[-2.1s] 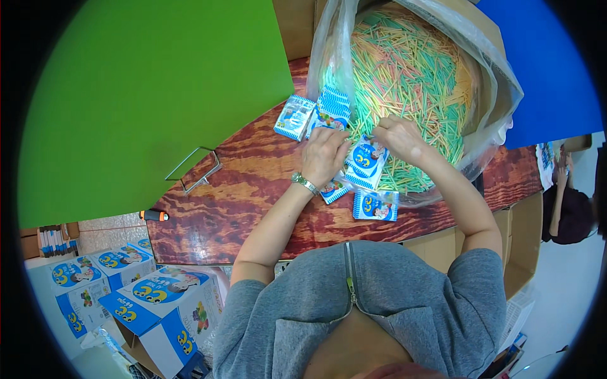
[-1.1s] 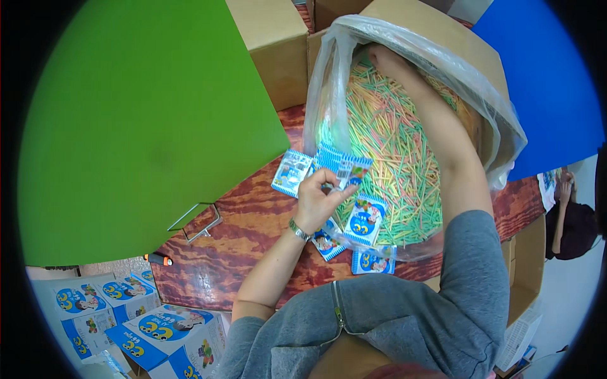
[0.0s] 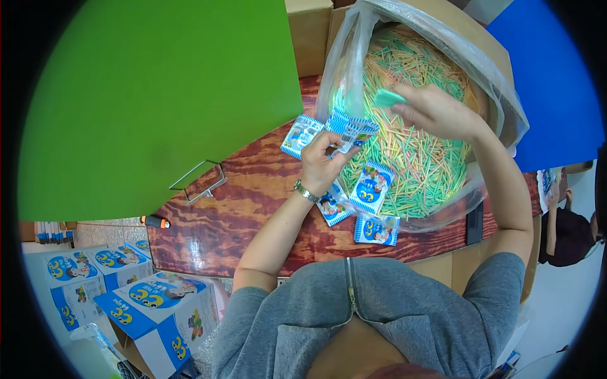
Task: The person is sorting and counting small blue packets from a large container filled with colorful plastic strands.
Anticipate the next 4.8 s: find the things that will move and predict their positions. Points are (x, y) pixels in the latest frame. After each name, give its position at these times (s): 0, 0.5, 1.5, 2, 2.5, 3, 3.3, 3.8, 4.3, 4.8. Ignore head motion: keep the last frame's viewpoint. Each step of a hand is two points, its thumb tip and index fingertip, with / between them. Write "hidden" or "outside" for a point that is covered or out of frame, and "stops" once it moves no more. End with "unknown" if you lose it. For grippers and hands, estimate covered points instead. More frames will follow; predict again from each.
small blue and white packet: (355, 138) (350, 143) (337, 140) (337, 140) (337, 140) (337, 140) hidden hidden hidden hidden
small blue and white packet: (372, 186) (372, 186) (372, 182) (377, 148) (361, 144) (355, 147) (355, 138) (353, 143) stops
bunch of pastel sticks: (390, 99) (362, 134) hidden hidden hidden hidden hidden hidden hidden hidden
bunch of pastel sticks: hidden hidden hidden hidden hidden hidden (403, 57) (380, 130) (378, 135) hidden
left hand: (351, 151)/(340, 144) (350, 159)/(342, 147) (348, 171)/(348, 162) (369, 159)/(365, 161) (360, 158)/(345, 159) (354, 160)/(342, 160) (354, 153)/(345, 153) (357, 155)/(344, 148) (350, 153)/(342, 145) (345, 150)/(345, 142)
right hand: (394, 106)/(403, 108) (375, 152)/(373, 122) (389, 166)/(388, 160) (380, 147)/(381, 138) (404, 39)/(409, 32) (400, 32)/(402, 26) (404, 65)/(405, 68) (391, 139)/(397, 130) (392, 147)/(399, 132) (363, 144)/(357, 122)

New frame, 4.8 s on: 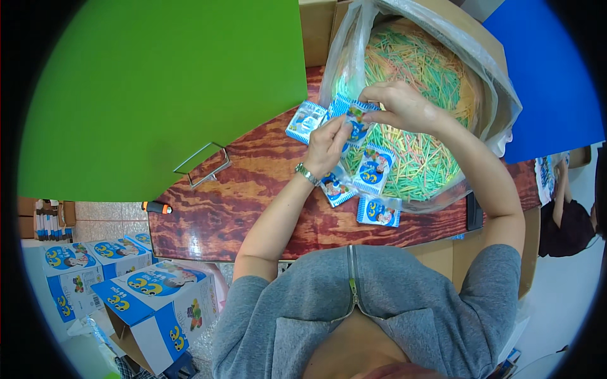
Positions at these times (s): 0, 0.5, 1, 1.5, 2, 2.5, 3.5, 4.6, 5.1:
small blue and white packet: (355, 124) (338, 134) (337, 134) (337, 134) (337, 134) (337, 134) hidden hidden hidden
small blue and white packet: (374, 170) (374, 170) (375, 168) (381, 163) (385, 140) (382, 134) (370, 107) (368, 118) (363, 118)
bunch of yellowish sticks: hidden hidden hidden hidden hidden hidden (410, 66) (393, 106) (385, 103)
left hand: (349, 130)/(349, 123) (344, 159)/(345, 149) (361, 158)/(359, 149) (373, 161)/(367, 149) (376, 147)/(371, 150) (377, 146)/(366, 148) (373, 124)/(371, 122) (362, 129)/(351, 128) (354, 131)/(348, 129)
right hand: (367, 121)/(361, 101) (363, 136)/(368, 123) (387, 154)/(389, 149) (399, 142)/(398, 139) (386, 131)/(388, 123) (416, 55)/(405, 40) (410, 80)/(407, 73) (397, 117)/(405, 116) (391, 112)/(398, 107)

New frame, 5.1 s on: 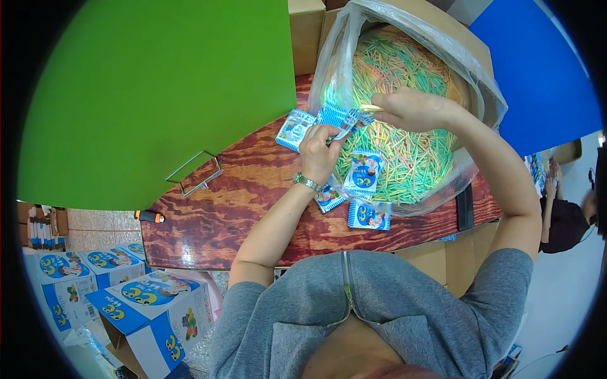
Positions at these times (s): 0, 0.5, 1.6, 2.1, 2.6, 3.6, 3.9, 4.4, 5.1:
small blue and white packet: (351, 124) (352, 129) (336, 143) (332, 133) (332, 133) hidden hidden hidden hidden
small blue and white packet: (363, 172) (363, 172) (367, 167) (368, 139) (363, 146) (353, 123) (352, 129) (347, 133) (337, 135)
bunch of pastel sticks: hidden hidden hidden hidden hidden (386, 92) (374, 109) (372, 121) (365, 123)
left hand: (342, 137)/(336, 135) (347, 136)/(344, 129) (339, 153)/(328, 133) (365, 151)/(356, 154) (361, 157)/(354, 156) (349, 135)/(338, 133) (348, 138)/(339, 136) (345, 138)/(336, 133) (342, 138)/(327, 141)
right hand: (378, 118)/(385, 112) (374, 128)/(378, 109) (379, 151)/(373, 145) (368, 137)/(369, 128) (385, 49)/(391, 44) (385, 101)/(391, 109) (380, 119)/(391, 118) (384, 129)/(393, 121) (390, 127)/(389, 122)

